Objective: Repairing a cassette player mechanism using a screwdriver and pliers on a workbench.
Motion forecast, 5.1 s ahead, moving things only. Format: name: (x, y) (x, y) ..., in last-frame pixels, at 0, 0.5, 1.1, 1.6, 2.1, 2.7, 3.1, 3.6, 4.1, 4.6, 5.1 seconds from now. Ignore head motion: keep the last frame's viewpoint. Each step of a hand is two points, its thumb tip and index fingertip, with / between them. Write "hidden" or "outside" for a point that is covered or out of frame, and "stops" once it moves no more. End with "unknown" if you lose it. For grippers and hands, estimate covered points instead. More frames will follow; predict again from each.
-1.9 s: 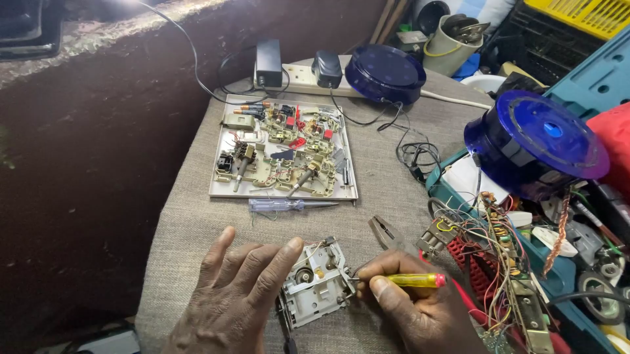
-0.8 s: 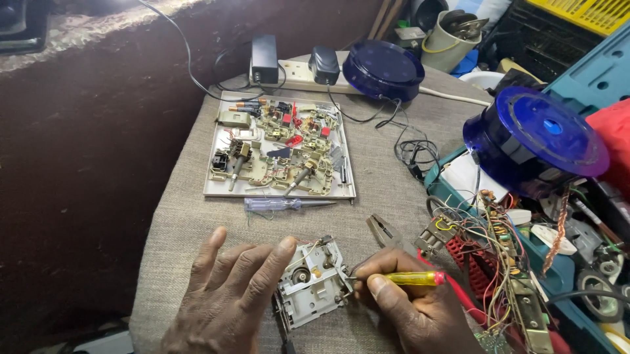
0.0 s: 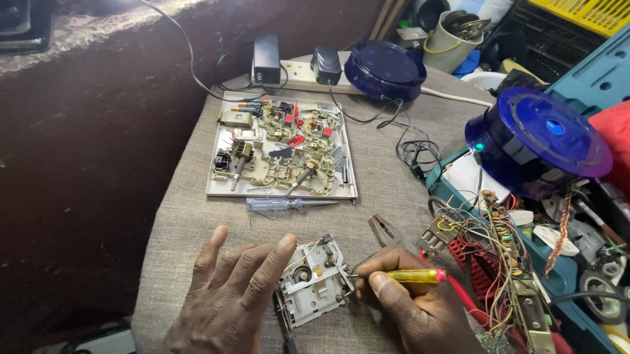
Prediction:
grey metal cassette mechanism: (311, 283) (311, 283) (310, 283) (310, 284) (314, 298) (316, 298) (319, 298) (318, 292) (310, 268) (307, 275) (276, 287)
yellow screwdriver with red cap: (403, 276) (400, 277) (401, 280) (412, 277) (395, 259) (382, 252) (386, 251) (422, 256) (418, 259) (422, 274) (415, 301)
left hand: outside/(284, 241) outside/(285, 240) (309, 349)/(289, 242) (296, 317)/(288, 242) outside/(299, 253) (304, 345)/(299, 252) (300, 345)/(299, 250) outside/(283, 243) (268, 286)/(285, 210) (251, 265)/(295, 218) (233, 276)/(269, 226)
right hand: (375, 277)/(359, 276) (372, 278)/(358, 277) (375, 283)/(358, 278) (384, 278)/(368, 272) (370, 264)/(360, 259) (356, 261)/(355, 258) (360, 258)/(361, 255) (399, 255)/(385, 250) (415, 251)/(403, 245) (416, 270)/(403, 273) (396, 306)/(403, 305)

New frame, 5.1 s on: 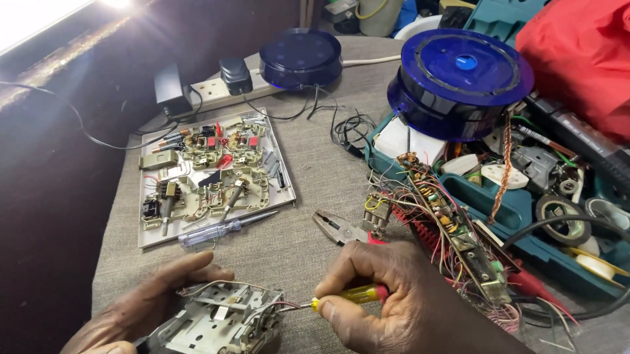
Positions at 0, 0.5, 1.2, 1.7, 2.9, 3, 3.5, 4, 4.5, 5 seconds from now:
grey metal cassette mechanism: (222, 321) (228, 320) (226, 335) (231, 326) (243, 307) (242, 306) (244, 306) (242, 300) (227, 348) outside
yellow screwdriver with red cap: (340, 299) (336, 296) (332, 302) (335, 298) (337, 319) (337, 319) (331, 318) (325, 316) (319, 315) (337, 319)
left hand: (155, 332)/(208, 259) outside/(218, 259) outside/(214, 276) outside/(209, 259) (180, 248)/(216, 246) (180, 247)/(212, 238) (185, 244)/(220, 210) (177, 250)/(227, 242) outside/(182, 310) outside/(175, 348)
right hand: (321, 310)/(328, 308) (345, 311)/(314, 309) (290, 324)/(272, 300) (296, 314)/(284, 285) (309, 338)/(331, 339) (308, 338)/(328, 339) (306, 329)/(320, 326) (312, 323)/(324, 324) (310, 327)/(298, 327) (326, 327)/(321, 327)

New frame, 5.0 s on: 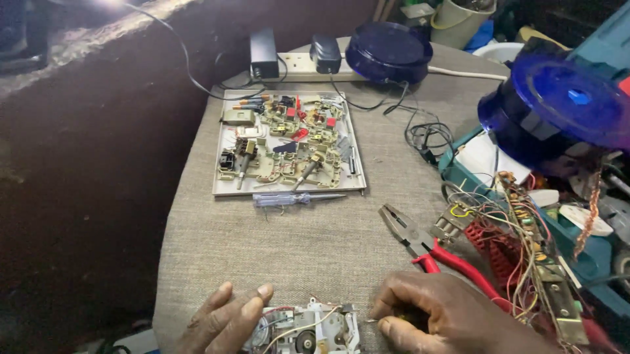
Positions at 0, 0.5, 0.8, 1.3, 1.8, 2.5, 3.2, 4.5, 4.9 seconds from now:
left hand: (259, 353)/(256, 302) (245, 340)/(259, 297) (271, 334)/(262, 305) (276, 335)/(259, 304) (276, 338)/(264, 304) (275, 339)/(262, 307) (271, 338)/(260, 307) (264, 339)/(261, 307) (272, 342)/(265, 306)
right hand: (387, 323)/(380, 321) (386, 326)/(375, 325) (378, 331)/(381, 331) (376, 329)/(376, 328) (380, 338)/(378, 336) (387, 330)/(372, 326) (387, 328)/(374, 323) (385, 331)/(377, 327) (378, 334)/(377, 330)

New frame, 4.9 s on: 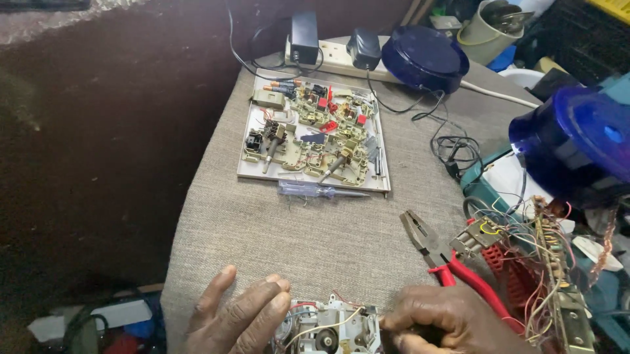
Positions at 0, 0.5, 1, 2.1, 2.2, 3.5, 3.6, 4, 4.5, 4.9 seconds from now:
grey metal cassette mechanism: (327, 327) (328, 331) (328, 329) (335, 326) (335, 326) (338, 329) (342, 337) (339, 346) stops
yellow screwdriver with red cap: (415, 330) (416, 331) (416, 331) (422, 292) (426, 291) hidden hidden (415, 346) outside outside
left hand: (288, 335)/(284, 297) (281, 326)/(285, 298) (279, 327)/(285, 298) outside/(279, 256) outside/(277, 254) outside/(286, 252) outside/(285, 267) outside/(290, 293) outside/(302, 297) (280, 331)/(304, 299)
right hand: (392, 339)/(389, 335) (399, 337)/(387, 335) (392, 336)/(389, 335) (412, 298)/(399, 290) (413, 296)/(403, 285) outside outside (383, 333)/(357, 292) outside/(356, 302) outside/(354, 293)

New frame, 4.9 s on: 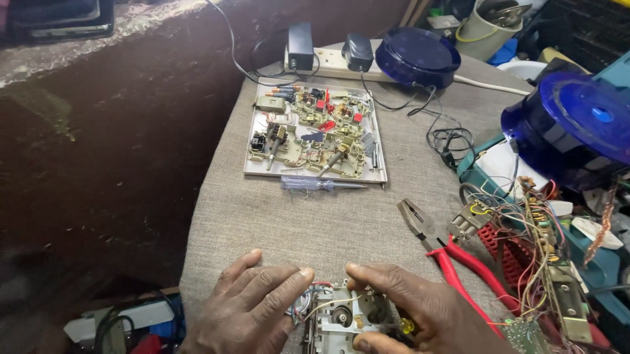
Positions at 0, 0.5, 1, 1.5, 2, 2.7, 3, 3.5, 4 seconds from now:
grey metal cassette mechanism: (337, 318) (324, 326) (329, 311) (331, 314) (333, 315) (334, 312) (330, 309) (327, 279) (329, 250)
yellow screwdriver with red cap: (405, 325) (416, 328) (410, 300) (407, 298) (407, 299) (410, 300) (416, 303) (423, 273) (425, 264)
left hand: (285, 309)/(305, 276) (296, 320)/(300, 266) (324, 273)/(333, 255) (329, 253)/(329, 245) (307, 327)/(313, 322) (313, 306)/(315, 288) (329, 337)/(311, 281) (301, 315)/(306, 246) (283, 268)/(305, 227)
right hand: (360, 339)/(349, 269) outside/(350, 284) (363, 322)/(351, 284) (356, 301)/(393, 318) (360, 301)/(389, 323) (371, 303)/(366, 313) (380, 312)/(360, 308) (411, 284)/(386, 262) (414, 277)/(411, 253)

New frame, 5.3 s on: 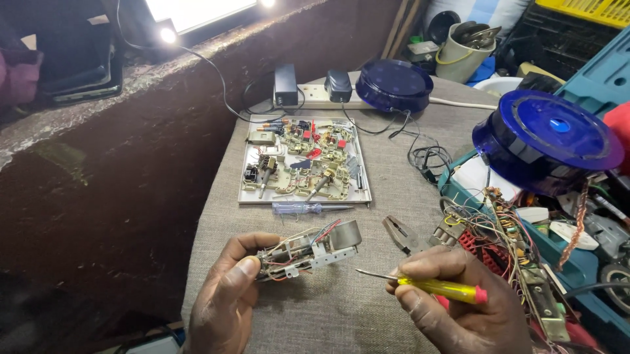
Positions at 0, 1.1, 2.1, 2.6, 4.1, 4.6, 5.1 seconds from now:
grey metal cassette mechanism: (307, 251) (323, 287) (328, 310) (329, 312) (329, 311) stops
yellow screwdriver with red cap: (428, 286) (440, 292) (394, 304) (397, 311) (404, 295) (400, 299) (406, 293)
left hand: (252, 264)/(279, 241) (303, 311)/(312, 272) outside/(326, 325) outside/(335, 337) outside/(328, 337) outside/(330, 337) (307, 342)/(319, 325)
right hand: (406, 295)/(407, 274) (442, 287)/(398, 292) (389, 298)/(392, 293) (383, 311)/(387, 301) (403, 288)/(403, 282) (396, 297)/(397, 288) (398, 286)/(405, 287)

